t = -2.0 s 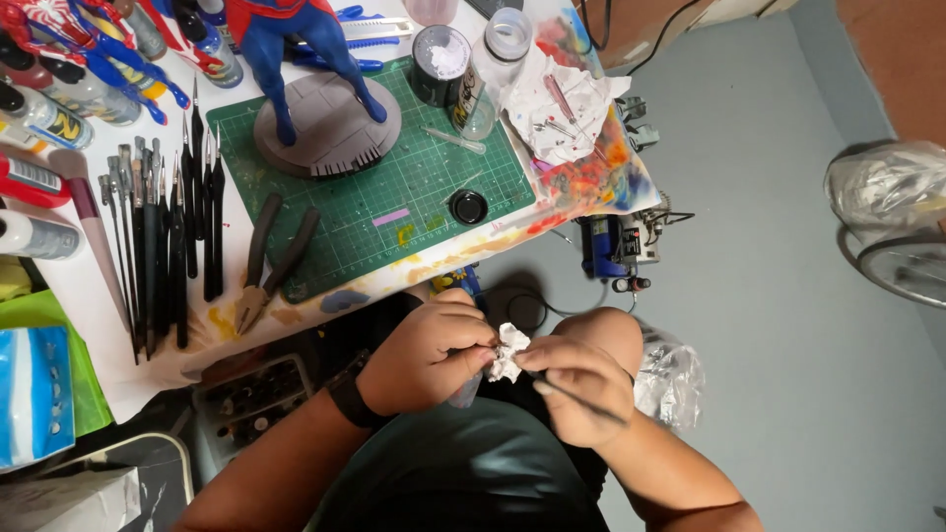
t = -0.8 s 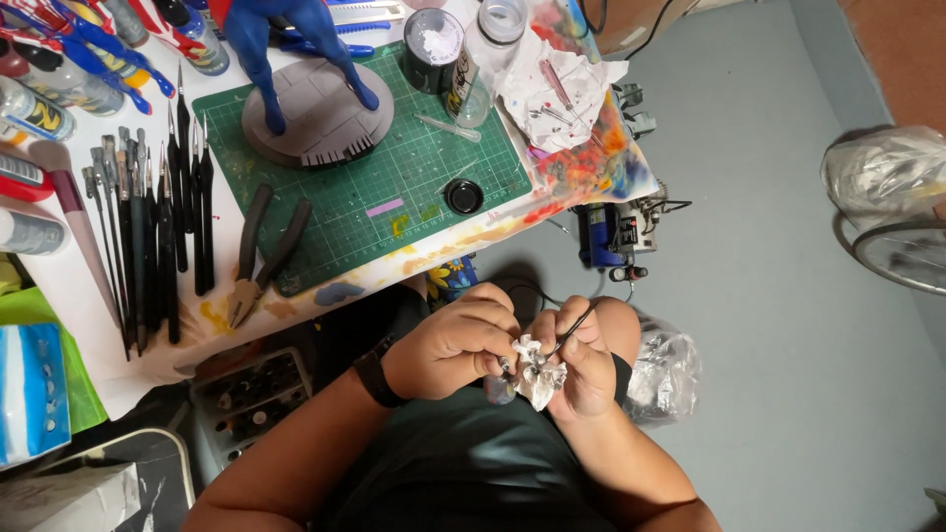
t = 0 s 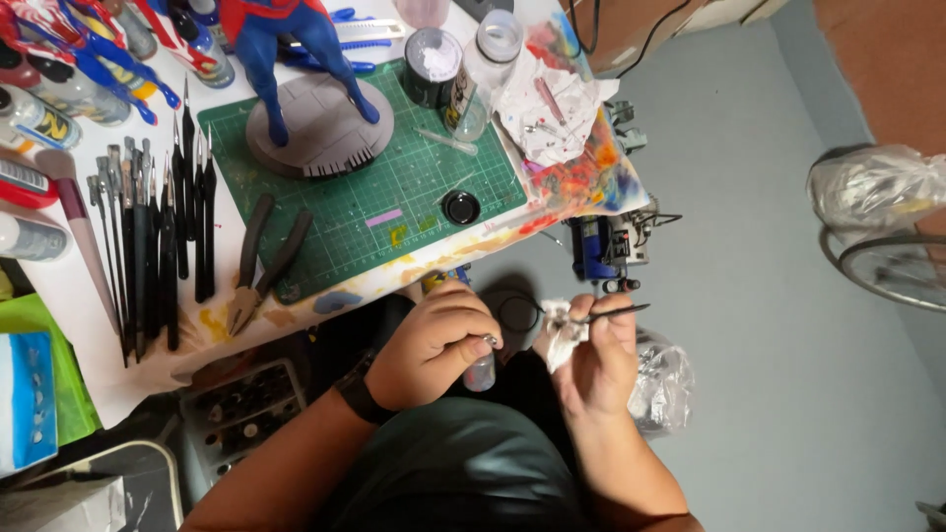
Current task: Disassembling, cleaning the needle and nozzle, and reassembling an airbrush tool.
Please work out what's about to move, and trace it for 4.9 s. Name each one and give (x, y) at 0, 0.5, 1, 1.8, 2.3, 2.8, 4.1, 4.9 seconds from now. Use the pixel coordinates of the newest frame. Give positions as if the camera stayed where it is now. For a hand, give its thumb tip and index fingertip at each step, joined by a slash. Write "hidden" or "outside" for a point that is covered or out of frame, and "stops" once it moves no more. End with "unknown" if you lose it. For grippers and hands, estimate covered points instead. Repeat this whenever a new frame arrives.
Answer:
silver airbrush with paint cup: (482, 361) (454, 371) (449, 359) (514, 340) (614, 328) (623, 315) (479, 275) (426, 245)
small crumpled white tissue: (560, 332) (548, 125) (532, 75) hidden hidden hidden hidden hidden
thin black paintbrush: (609, 313) (630, 130) (606, 54) (646, 140) hidden hidden (547, 205) (510, 164)
left hand: (494, 333)/(501, 347) (457, 347)/(469, 350) (453, 334)/(467, 339) (514, 332)/(515, 326) (606, 355)/(606, 340) (626, 341)/(626, 331) (460, 270)/(460, 266) (397, 217)/(415, 233)
right hand: (604, 321)/(602, 317) (597, 132)/(611, 121) (581, 62)/(594, 49) (626, 142)/(619, 129) (608, 296)/(586, 295) (564, 312)/(544, 320) (545, 207)/(542, 193) unknown

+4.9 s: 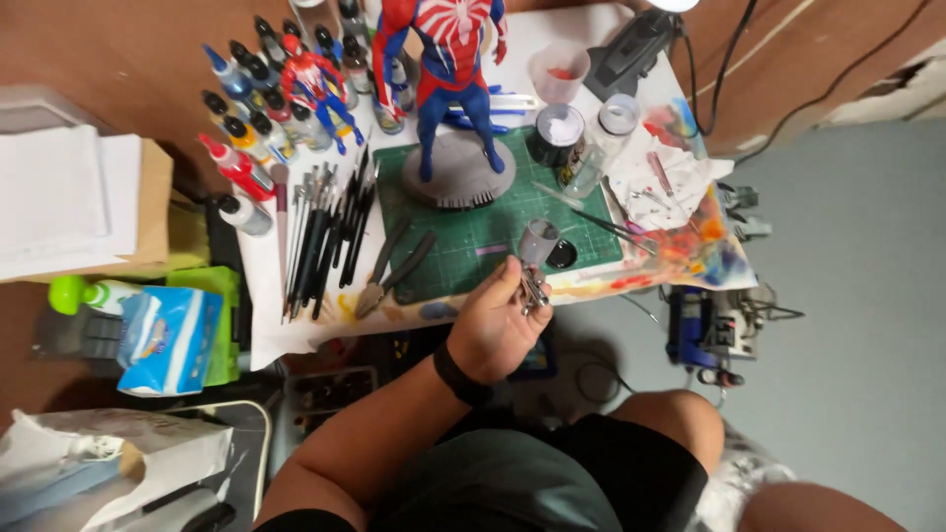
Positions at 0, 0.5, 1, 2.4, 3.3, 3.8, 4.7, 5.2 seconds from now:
silver airbrush with paint cup: (532, 275) (528, 251) (508, 241) (520, 232) (577, 252) (579, 259) (589, 304) (589, 290)
thin metal needle guide rod: hidden hidden hidden hidden (637, 302) (634, 302) (632, 339) (633, 329)
left hand: (513, 248)/(524, 264) (511, 233)/(527, 249) (486, 221)/(498, 236) (512, 234)/(511, 224) (575, 262)/(573, 245) (579, 267)/(574, 250) (600, 306)/(581, 284) (587, 298)/(589, 278)

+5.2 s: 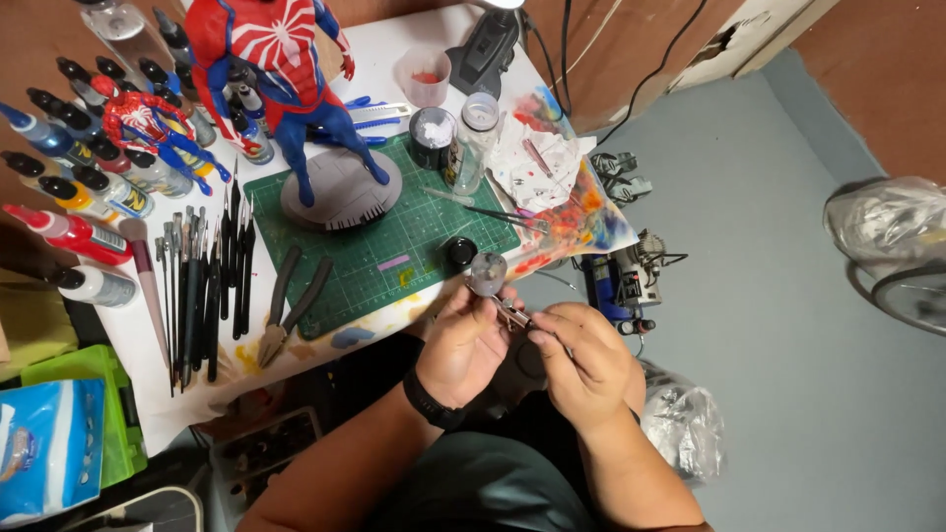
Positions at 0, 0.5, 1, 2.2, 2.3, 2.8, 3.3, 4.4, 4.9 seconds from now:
silver airbrush with paint cup: (492, 291) (494, 320) (480, 309) (449, 291) (437, 287) (410, 275) (412, 274) (426, 281) (436, 284)
thin metal needle guide rod: (532, 324) (541, 344) (519, 341) (493, 322) (483, 318) (457, 295) (460, 292) hidden hidden
small metal spring: hidden hidden hidden hidden hidden hidden (541, 181) (474, 292) (468, 299)
left hand: (492, 300)/(490, 280) (494, 329)/(478, 300) (487, 326)/(478, 296) (447, 297)/(445, 283) (437, 293)/(433, 275) (409, 283)/(405, 275) (411, 280)/(407, 273) (427, 287)/(417, 281) (438, 291)/(426, 289)
right hand: (535, 330)/(535, 320) (537, 351)/(544, 340) (526, 353)/(530, 338) (542, 299)/(531, 283) (547, 237)/(545, 229) (534, 197)/(537, 194) (544, 192)/(543, 189) (480, 292)/(475, 292) (472, 298)/(469, 293)

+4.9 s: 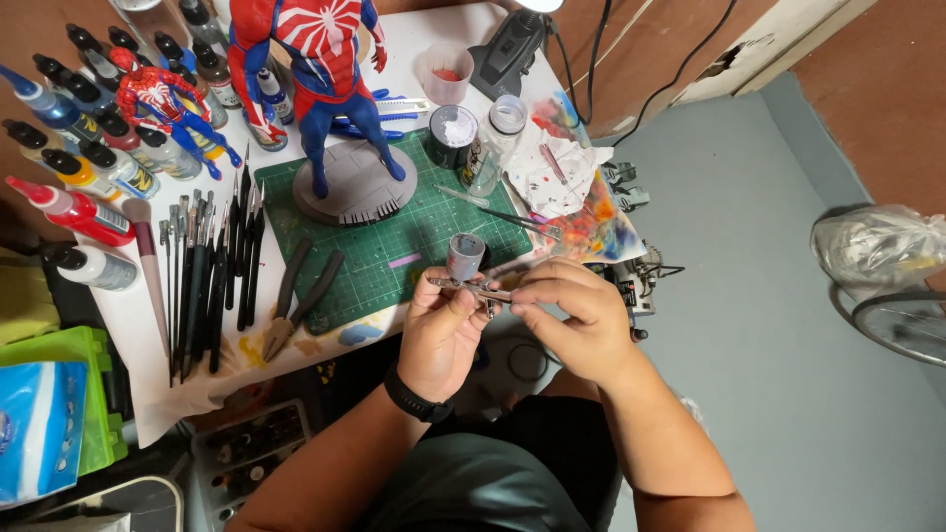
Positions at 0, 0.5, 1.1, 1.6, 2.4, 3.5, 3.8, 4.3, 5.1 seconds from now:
silver airbrush with paint cup: (464, 279) (466, 283) (470, 287) (438, 267) (460, 273) (481, 281) (479, 282) (485, 288) (485, 297)
silver threaded spring housing: hidden hidden hidden hidden (574, 264) (551, 311) (550, 308) (545, 308) (535, 316)
left hand: (466, 286)/(453, 283) (471, 289)/(458, 286) (465, 294)/(461, 282) (434, 275)/(434, 274) (454, 279)/(456, 278) (480, 287)/(474, 279) (480, 287)/(471, 280) (486, 295)/(471, 288) (489, 304)/(473, 297)
right hand: (509, 296)/(507, 291) (520, 298)/(519, 291) (510, 323)/(512, 308) (542, 189)/(538, 180) (576, 265)/(569, 251) (557, 316)/(561, 310) (553, 312)/(557, 306) (550, 309)/(552, 304) (552, 314)/(545, 323)

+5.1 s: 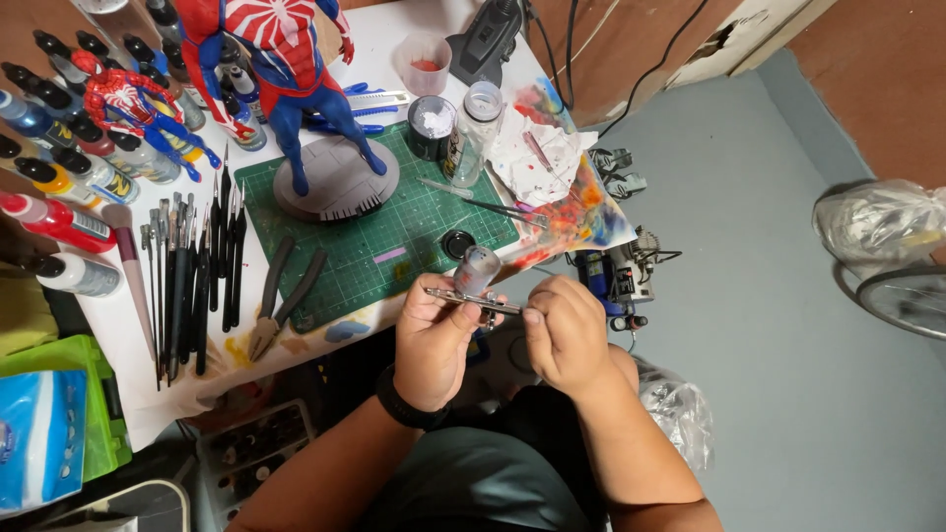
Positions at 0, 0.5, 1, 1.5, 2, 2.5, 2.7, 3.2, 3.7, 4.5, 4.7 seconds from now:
silver airbrush with paint cup: (469, 293) (473, 295) (479, 299) (488, 330) (487, 341) (483, 337) (481, 336) (479, 331) (477, 328) (480, 338) (484, 341)
silver threaded spring housing: (514, 310) (516, 314) (526, 321) (544, 340) (532, 347) (536, 345) (537, 344) (541, 346) (535, 344) (534, 356) (533, 355)
left hand: (472, 300)/(456, 293) (476, 302)/(463, 291) (485, 307)/(470, 293) (494, 330)/(471, 317) (493, 337)/(473, 321) (488, 327)/(471, 315) (487, 326)/(470, 315) (487, 327)/(469, 311) (488, 326)/(470, 307) (485, 343)/(472, 316) (489, 341)/(476, 319)
right hand: (530, 308)/(526, 317) (527, 318)/(523, 319) (528, 330)/(529, 319) (540, 342)/(533, 333) (535, 354)/(529, 339) (537, 353)/(535, 336) (538, 353)/(533, 337) (537, 355)/(540, 335) (536, 353)/(539, 340) (536, 360)/(534, 354) (538, 361)/(534, 358)

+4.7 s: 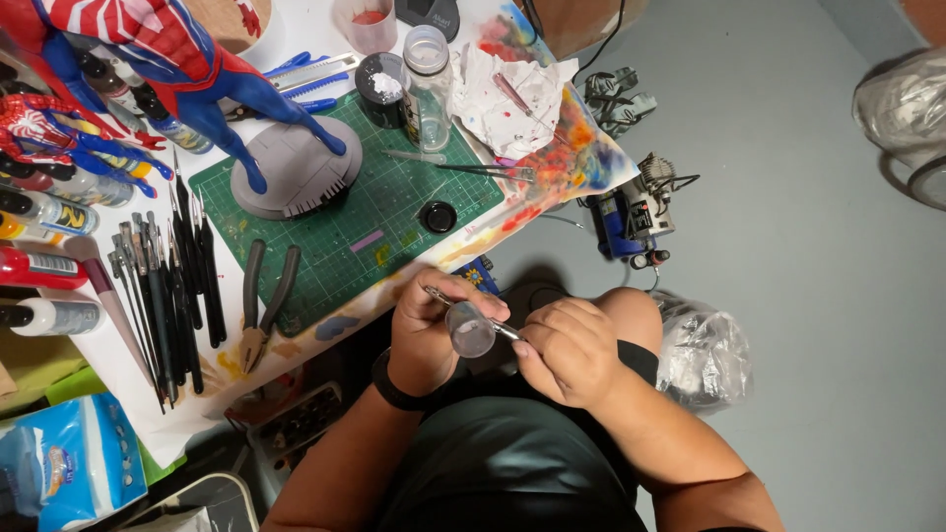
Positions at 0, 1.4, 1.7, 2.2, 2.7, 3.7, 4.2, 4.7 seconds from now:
silver airbrush with paint cup: (469, 321) (468, 297) (470, 290) (471, 301) (469, 310) (465, 290) (474, 303) (478, 317)
silver threaded spring housing: (513, 334) (513, 322) (520, 313) (513, 317) (516, 325) (516, 318) (525, 324) (524, 332)
left hand: (474, 320)/(456, 300) (480, 297)/(458, 284) (478, 293)/(459, 281) (483, 297)/(462, 287) (476, 303)/(458, 289) (468, 296)/(454, 282) (484, 311)/(462, 293) (494, 316)/(472, 299)
right hand: (517, 341)/(515, 336) (516, 332)/(519, 317) (517, 324)/(523, 303) (516, 327)/(516, 312) (516, 333)/(515, 315) (519, 327)/(517, 312) (530, 332)/(521, 318) (531, 340)/(519, 326)

